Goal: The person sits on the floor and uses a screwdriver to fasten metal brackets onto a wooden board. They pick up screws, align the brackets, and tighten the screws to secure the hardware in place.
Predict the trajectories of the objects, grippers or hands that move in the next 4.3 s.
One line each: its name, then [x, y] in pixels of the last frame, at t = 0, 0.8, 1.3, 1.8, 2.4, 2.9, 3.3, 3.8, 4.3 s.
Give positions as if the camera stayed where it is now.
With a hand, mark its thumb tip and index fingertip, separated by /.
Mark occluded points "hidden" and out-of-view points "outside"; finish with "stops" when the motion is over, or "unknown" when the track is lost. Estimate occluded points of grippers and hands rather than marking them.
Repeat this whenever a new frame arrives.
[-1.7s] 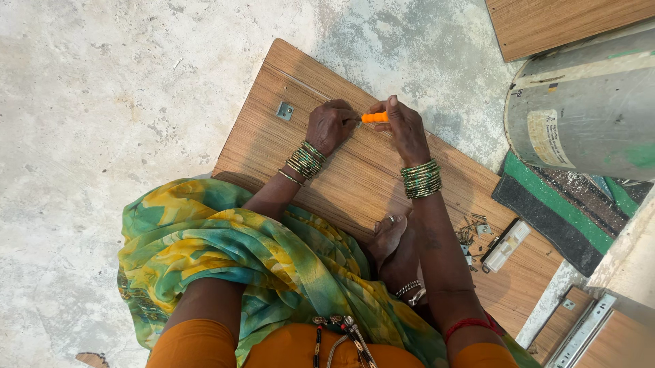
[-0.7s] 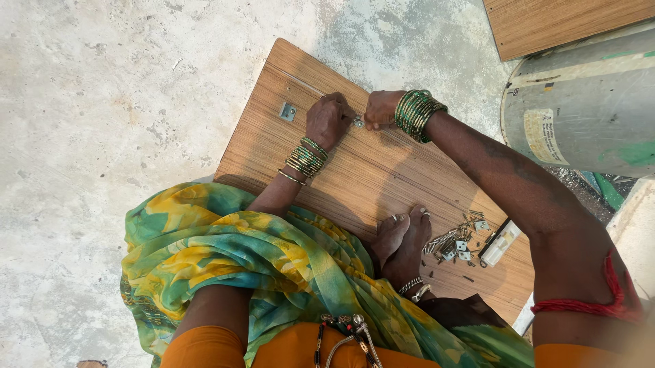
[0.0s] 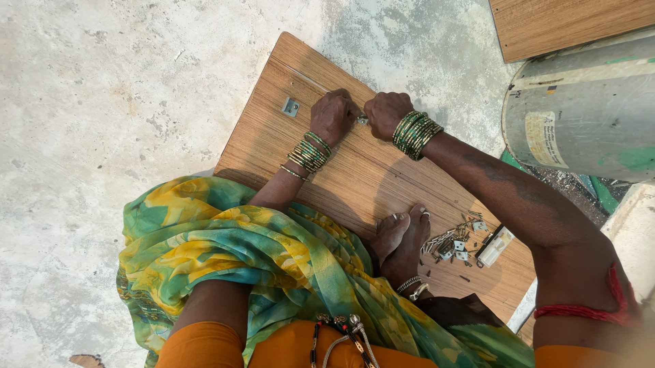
right hand: [373, 119]/[376, 124] [368, 120]/[385, 128] [362, 122]/[378, 125] [359, 123]/[383, 125] [367, 119]/[379, 127] [370, 119]/[371, 131] [366, 121]/[379, 130] [369, 120]/[386, 121] [369, 127]/[383, 125]

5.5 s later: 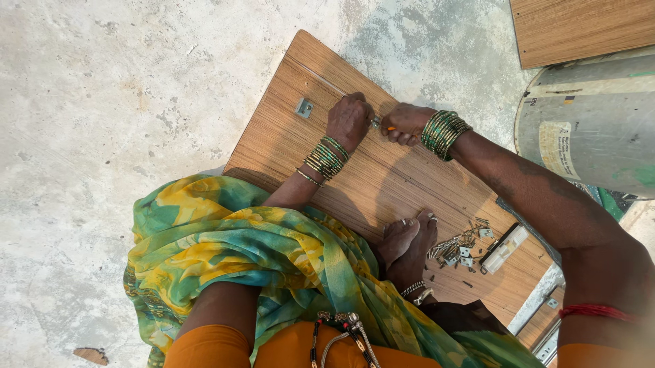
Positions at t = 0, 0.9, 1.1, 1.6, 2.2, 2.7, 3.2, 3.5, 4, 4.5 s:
right hand: [385, 129]/[388, 134] [385, 129]/[400, 136] [394, 132]/[400, 137] [391, 134]/[392, 142] [388, 131]/[393, 144] [384, 122]/[388, 136] [382, 123]/[395, 135] [382, 126]/[394, 133] [364, 116]/[388, 136] [381, 134]/[393, 135]

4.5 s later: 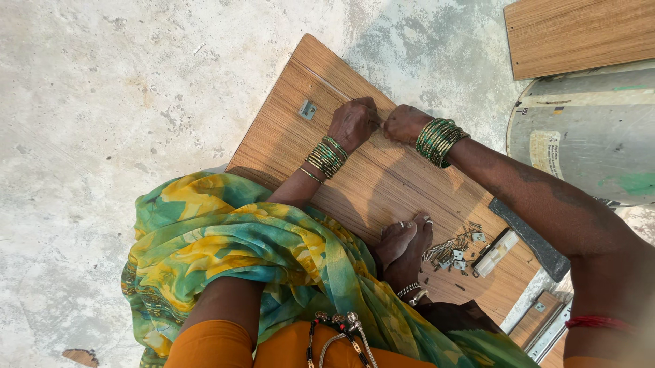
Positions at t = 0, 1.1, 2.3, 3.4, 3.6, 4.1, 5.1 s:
orange-handled screwdriver: hidden [377, 124] hidden hidden hidden [398, 130] [379, 127]
left hand: [376, 124]/[381, 123] [370, 119]/[368, 123] [371, 124]/[369, 122] [368, 125]/[370, 122] [371, 125]/[377, 116] [373, 129]/[375, 120] [362, 129]/[372, 118]
right hand: [387, 137]/[399, 138] [385, 129]/[394, 131] [383, 128]/[387, 133] [369, 133]/[376, 137] [376, 120]/[380, 104] [428, 117]/[408, 108] [411, 110]/[402, 139]

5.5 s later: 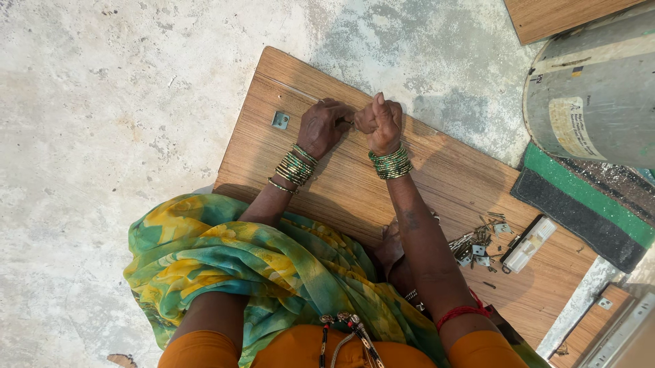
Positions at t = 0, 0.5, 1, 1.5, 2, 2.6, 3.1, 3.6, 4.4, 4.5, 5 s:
orange-handled screwdriver: [352, 122] [357, 122] [362, 122] hidden hidden hidden [364, 116] [366, 118] [369, 119] [371, 113] [366, 112]
left hand: [351, 125]/[351, 116] [359, 129]/[353, 119] [360, 125]/[361, 113] [356, 127]/[356, 124] [339, 115]/[348, 103] [356, 127]/[356, 118] [359, 121]/[363, 110] [358, 121]/[355, 116] [345, 114]/[352, 110] [344, 113]/[358, 108] [363, 119]/[365, 107]
right hand: [385, 96]/[381, 129] [367, 97]/[355, 117] [382, 105]/[363, 106] [388, 108]/[372, 136] [370, 100]/[377, 128] [366, 96]/[380, 122] [391, 111]/[366, 112] [389, 94]/[380, 124] [373, 91]/[370, 117] [381, 88]/[368, 106] [393, 96]/[376, 96]

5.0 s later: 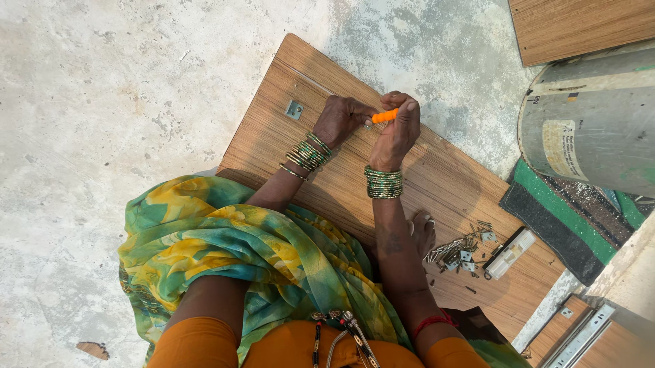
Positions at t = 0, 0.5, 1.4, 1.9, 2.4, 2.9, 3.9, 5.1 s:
orange-handled screwdriver: [383, 117] [369, 125] [378, 122] [386, 124] [376, 120] [376, 123] [373, 119] [387, 124]
left hand: [373, 122]/[377, 111] [362, 114]/[370, 114] [359, 108]/[365, 110] [358, 107]/[363, 108] [355, 106]/[365, 106] [359, 107]/[365, 106] stops
right hand: [414, 105]/[394, 103] [407, 100]/[393, 131] [381, 123]/[397, 132] [372, 119]/[375, 134] [379, 124]/[393, 134] [374, 123]/[385, 134] [372, 123]/[389, 128] [381, 125]/[385, 134]

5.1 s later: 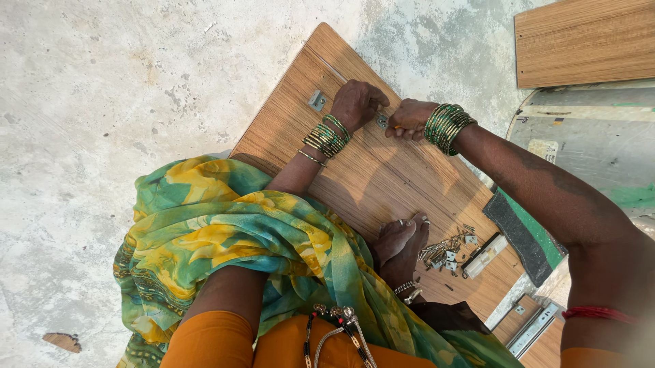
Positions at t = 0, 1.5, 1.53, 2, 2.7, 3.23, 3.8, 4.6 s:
left hand: [380, 105]/[385, 105] [380, 104]/[388, 103] [380, 104]/[388, 103] [381, 103]/[390, 102] [380, 105]/[388, 104] [377, 110]/[383, 114] [379, 114]/[382, 117] [378, 119]/[382, 120]
right hand: [391, 127]/[393, 136] [396, 122]/[395, 133] [396, 121]/[396, 133] [396, 124]/[405, 135] [399, 124]/[410, 128] [397, 128]/[402, 132] [396, 135]/[399, 133] [395, 137]/[395, 133]

